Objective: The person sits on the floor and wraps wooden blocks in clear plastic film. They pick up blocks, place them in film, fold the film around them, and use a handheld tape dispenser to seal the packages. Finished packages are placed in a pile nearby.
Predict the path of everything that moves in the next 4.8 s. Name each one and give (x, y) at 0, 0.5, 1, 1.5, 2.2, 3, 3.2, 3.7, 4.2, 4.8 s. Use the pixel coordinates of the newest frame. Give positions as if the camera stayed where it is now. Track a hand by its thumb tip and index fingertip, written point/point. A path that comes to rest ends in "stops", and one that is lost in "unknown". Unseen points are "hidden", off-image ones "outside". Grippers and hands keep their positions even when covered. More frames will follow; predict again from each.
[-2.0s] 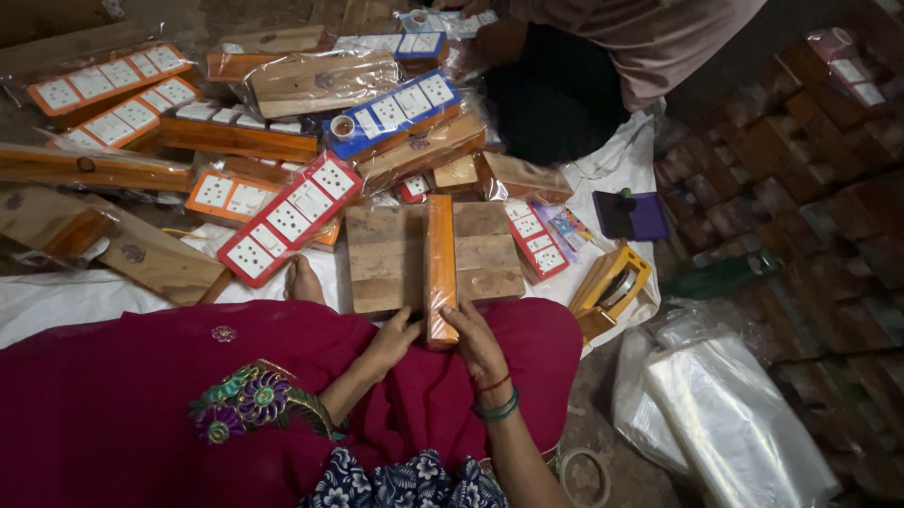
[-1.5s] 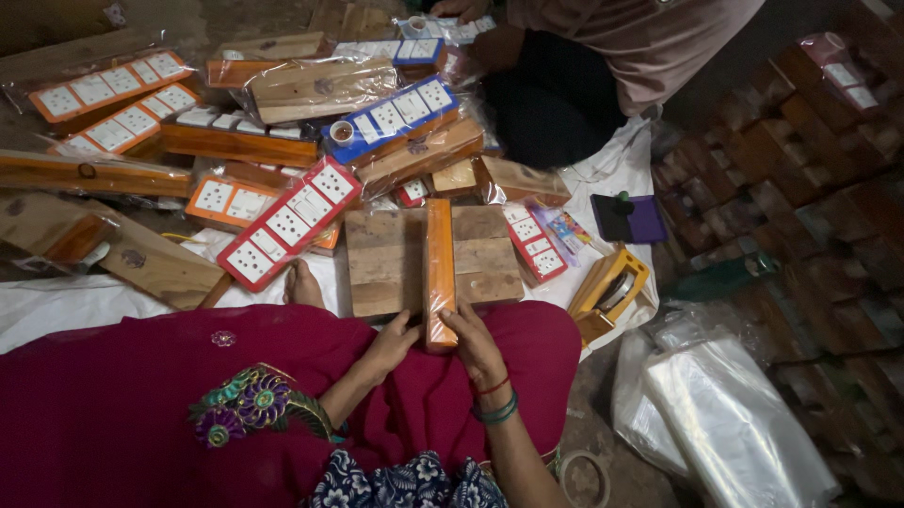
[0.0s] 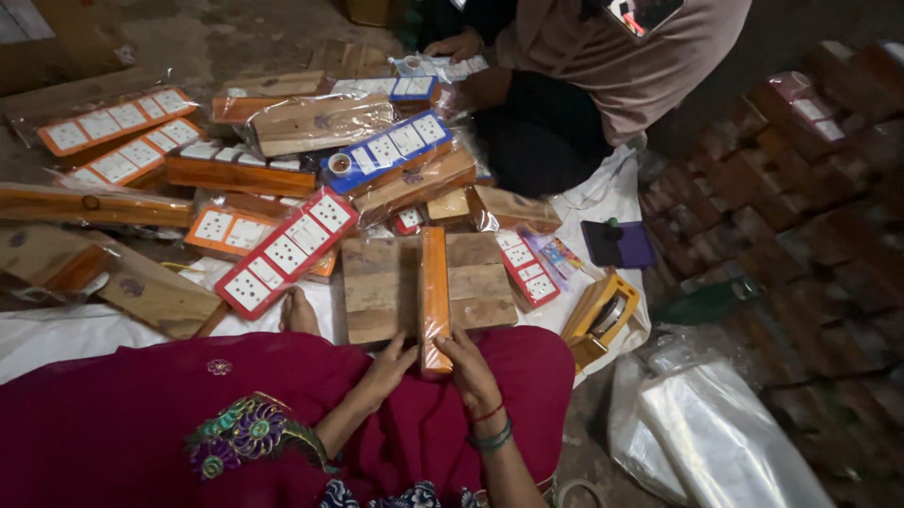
left hand: (420, 344)/(405, 327) (420, 344)/(411, 330) (417, 356)/(409, 327) (418, 352)/(408, 322) (418, 353)/(422, 324) (426, 335)/(430, 309) (424, 334)/(427, 308) (418, 353)/(417, 324) (413, 339)/(401, 323) (413, 332)/(406, 313)
right hand: (439, 338)/(432, 322) (439, 338)/(432, 321) (442, 339)/(434, 325) (440, 338)/(432, 322) (441, 336)/(432, 320) (425, 312)/(432, 286) (426, 315)/(435, 290) (433, 341)/(433, 321) stops

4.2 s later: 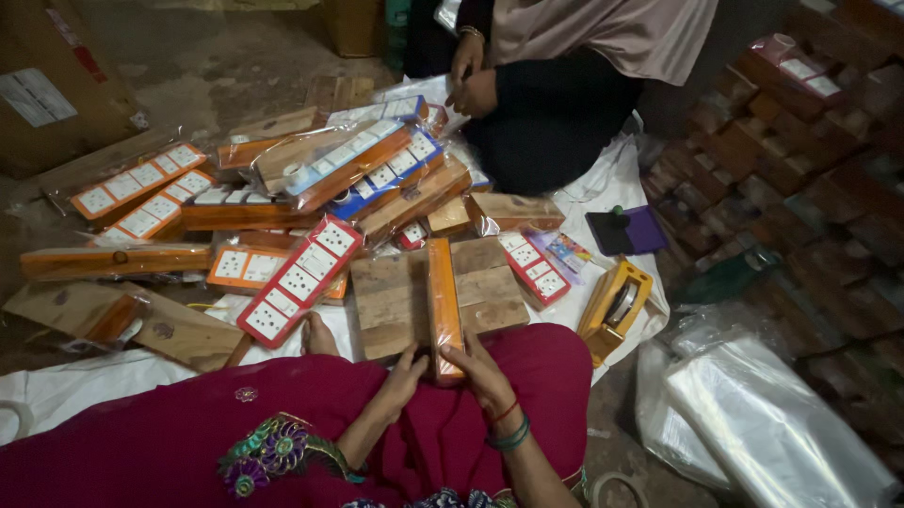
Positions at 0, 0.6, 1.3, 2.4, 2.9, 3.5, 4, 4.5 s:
orange-sided wooden switchboard wrapped in film: (445, 309) (446, 309) (395, 279) hidden hidden hidden hidden hidden
left hand: (430, 350)/(418, 335) (428, 342)/(421, 325) (395, 258)/(372, 246) (291, 256)/(320, 243) (332, 278)/(333, 265) (330, 264)/(282, 222) (283, 278)/(251, 246) (333, 292)/(317, 262)
right hand: (445, 348)/(446, 324) (447, 348)/(448, 325) (441, 329)/(425, 310) outside (421, 258)/(411, 256) (472, 307)/(462, 308) (462, 308)/(452, 309) (511, 266)/(503, 266)

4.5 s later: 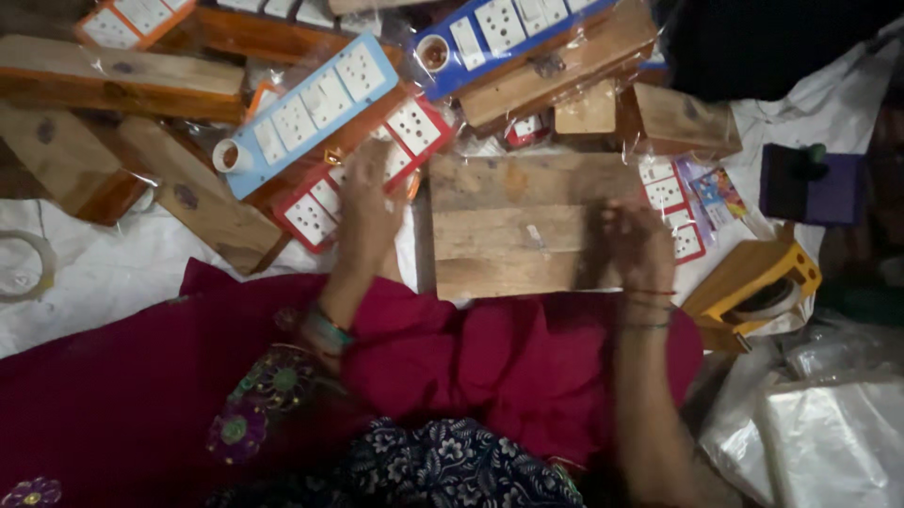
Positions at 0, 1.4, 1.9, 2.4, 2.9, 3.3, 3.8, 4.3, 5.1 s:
wooden switchboard block with red face: (559, 66) (639, 127) (563, 255) (581, 225) (584, 323) (578, 290) (523, 230) (542, 238) (544, 241)
clear plastic bag: hidden (660, 124) (570, 244) (603, 204) (600, 315) (648, 220) (813, 331) (747, 233) (722, 210)
left hand: (401, 182)/(387, 138) (492, 251)/(483, 195) (536, 291)/(505, 219) (522, 228)/(531, 192) (594, 328)/(554, 236) (618, 329)/(591, 190) (798, 310)/(822, 232) (483, 230)/(490, 199) (482, 232)/(487, 223)
right hand: (636, 200)/(625, 197) (686, 151)/(736, 127) (556, 266)/(592, 223) (601, 235)/(621, 176) (630, 269)/(625, 225) (734, 278)/(648, 207) (604, 239)/(617, 171) (606, 258)/(620, 185) (630, 241)/(633, 189)

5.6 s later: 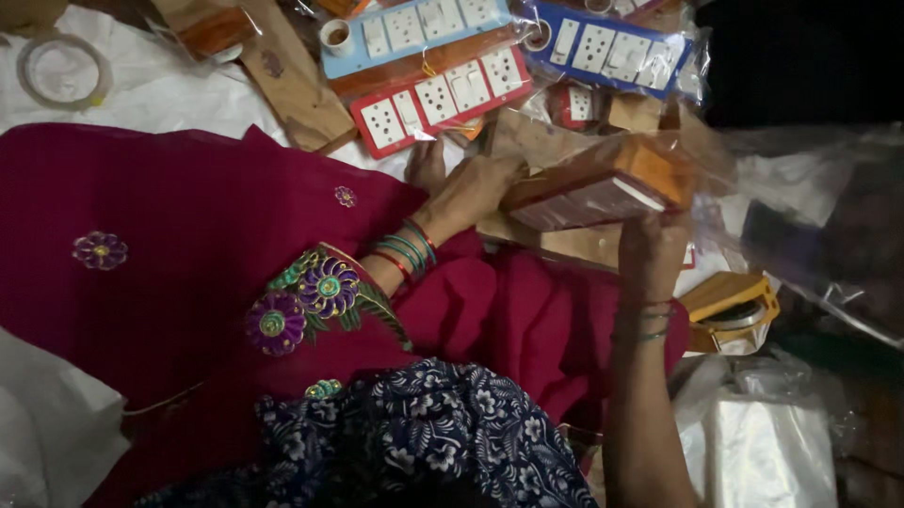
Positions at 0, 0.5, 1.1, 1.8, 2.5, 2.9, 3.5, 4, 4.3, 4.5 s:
wooden switchboard block with red face: (600, 183) (600, 182) (600, 184) (576, 187) (588, 187) (597, 186) (610, 181) (587, 180) (581, 176) (578, 224)
clear plastic bag: (791, 212) (793, 206) (793, 218) (787, 201) (798, 200) (683, 166) (638, 172) (599, 170) (580, 180) (574, 232)
left hand: (513, 177)/(519, 173) (511, 178)/(527, 165) (520, 178)/(543, 170) (509, 182)/(513, 180) (532, 168)/(539, 168) (526, 184)/(525, 173) (597, 231)/(594, 124) (536, 231)/(522, 166) (573, 216)/(549, 159) (591, 255)/(569, 168)
right hand: (638, 206)/(647, 187) (660, 213)/(663, 160) (653, 200)/(665, 159) (618, 208)/(619, 194) (615, 208)/(619, 195) (550, 228)/(546, 212) (596, 234)/(645, 214) (544, 209)/(539, 225) (598, 201)/(578, 187) (616, 250)/(600, 221)

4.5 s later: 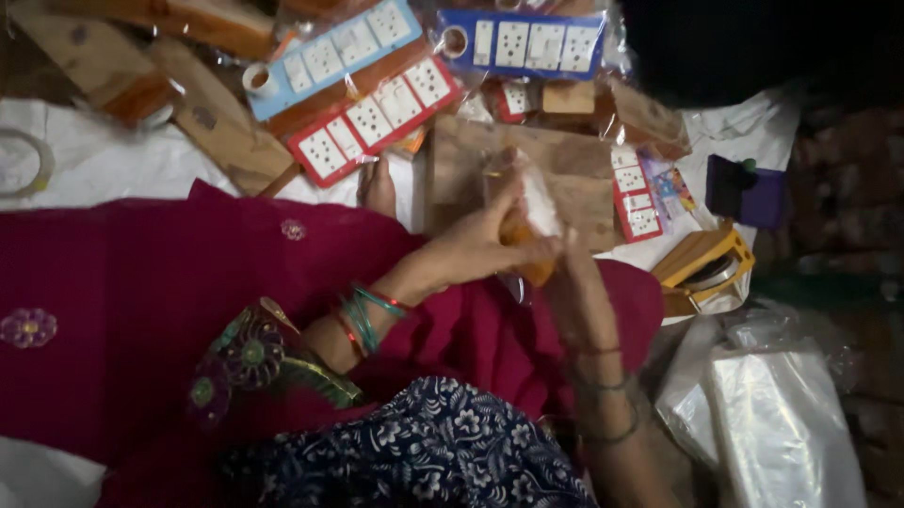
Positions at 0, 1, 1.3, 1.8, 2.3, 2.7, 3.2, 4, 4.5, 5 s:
wooden switchboard block with red face: (524, 214) (595, 193) (493, 150) (468, 161) (491, 160) (522, 200) (525, 201) (518, 204) (533, 203) (534, 209)
clear plastic bag: (523, 223) (602, 180) (493, 147) (471, 155) (499, 154) (522, 192) (523, 189) (514, 193) (525, 195) (530, 201)
left hand: (541, 242)/(508, 162) (611, 233)/(602, 208) (517, 103)/(508, 97) (453, 91)/(453, 88) (428, 59)/(429, 61) (434, 139)/(443, 139) (463, 146)/(447, 89) (427, 158)/(423, 128) (511, 179)/(510, 184) (509, 186)/(515, 182)
right hand: (562, 233)/(546, 208) (650, 186)/(654, 150) (566, 223)/(580, 172) (527, 205)/(533, 195) (633, 188)/(630, 193) (650, 196)/(645, 202) (609, 201)/(609, 193) (610, 209)/(603, 197) (615, 206)/(611, 197) (601, 213)/(610, 193)

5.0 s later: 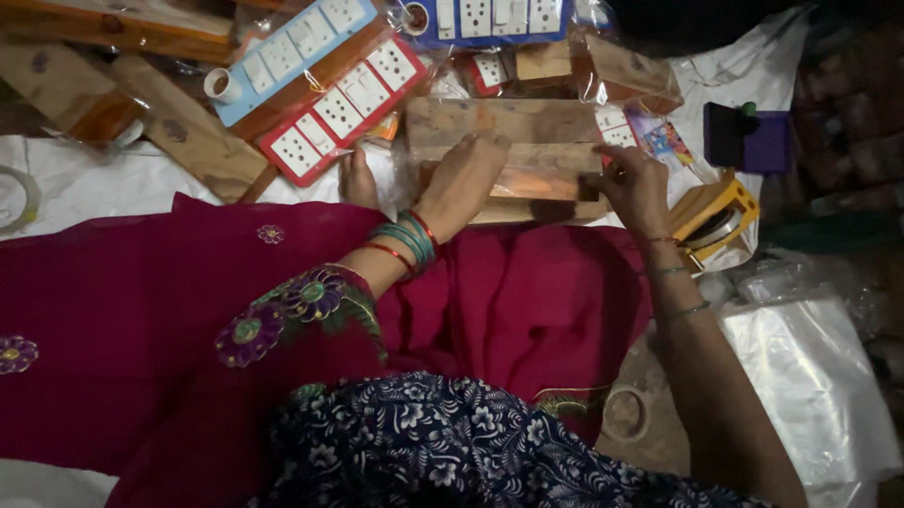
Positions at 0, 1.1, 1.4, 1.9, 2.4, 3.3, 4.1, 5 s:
wooden switchboard block with red face: (520, 183) (514, 170) (513, 172) (516, 176) (514, 179) (499, 169) (508, 173) (507, 172)
clear plastic bag: (514, 175) (509, 163) (506, 166) (509, 171) (506, 174) (492, 167) (501, 170) (500, 169)
left hand: (489, 162)/(495, 157) (482, 148)/(484, 124) (481, 171)/(494, 158) (500, 184)/(510, 178) (480, 184)/(498, 158) (496, 179)/(496, 167) (501, 177)/(507, 169) (504, 191)/(514, 148)
right hand: (591, 178)/(599, 157) (592, 135)/(599, 139) (607, 147)/(617, 150) (745, 232)/(744, 226) (699, 255)/(689, 255) (677, 266)/(669, 271) (594, 175)/(586, 170) (502, 178)/(532, 195)

